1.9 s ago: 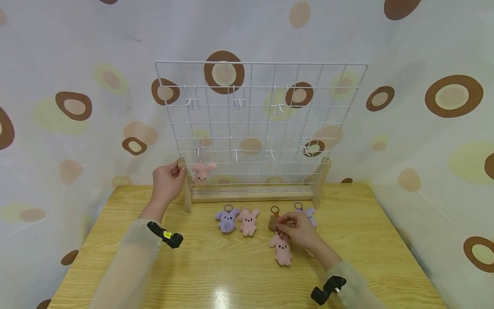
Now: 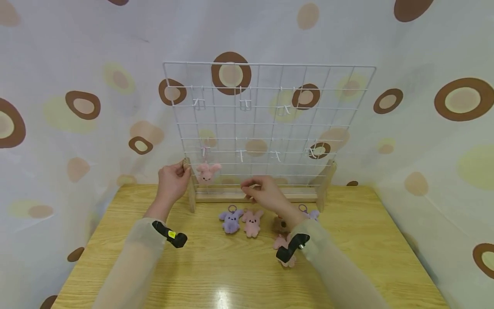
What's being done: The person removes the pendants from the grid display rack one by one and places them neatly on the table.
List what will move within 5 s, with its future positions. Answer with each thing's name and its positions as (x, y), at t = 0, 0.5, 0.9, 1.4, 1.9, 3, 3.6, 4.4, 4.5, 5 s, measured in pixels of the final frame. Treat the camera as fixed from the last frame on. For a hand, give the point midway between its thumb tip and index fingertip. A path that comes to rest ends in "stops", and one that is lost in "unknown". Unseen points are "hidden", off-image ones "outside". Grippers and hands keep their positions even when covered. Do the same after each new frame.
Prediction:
pink plush bunny keychain: (207, 173) (207, 173) (207, 173) (205, 173) (204, 174) (206, 181) (222, 194) (252, 218) (253, 220) (259, 230)
right hand: (247, 187) (231, 178) (219, 172) (214, 162) (211, 155) (211, 161) (224, 180) (252, 197) (255, 199) (263, 211)

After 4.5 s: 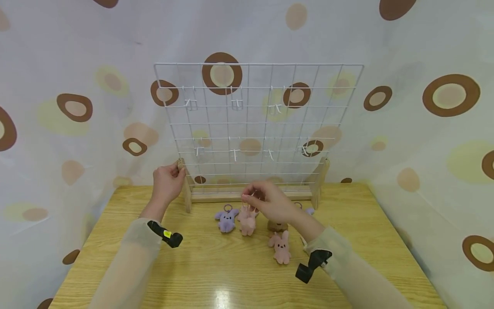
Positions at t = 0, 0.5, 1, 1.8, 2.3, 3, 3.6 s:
pink plush bunny keychain: (247, 218) (253, 228) (256, 240) (249, 269) (255, 261) (251, 259) (249, 257)
right hand: (248, 197) (257, 209) (259, 221) (254, 246) (257, 232) (248, 226) (249, 224)

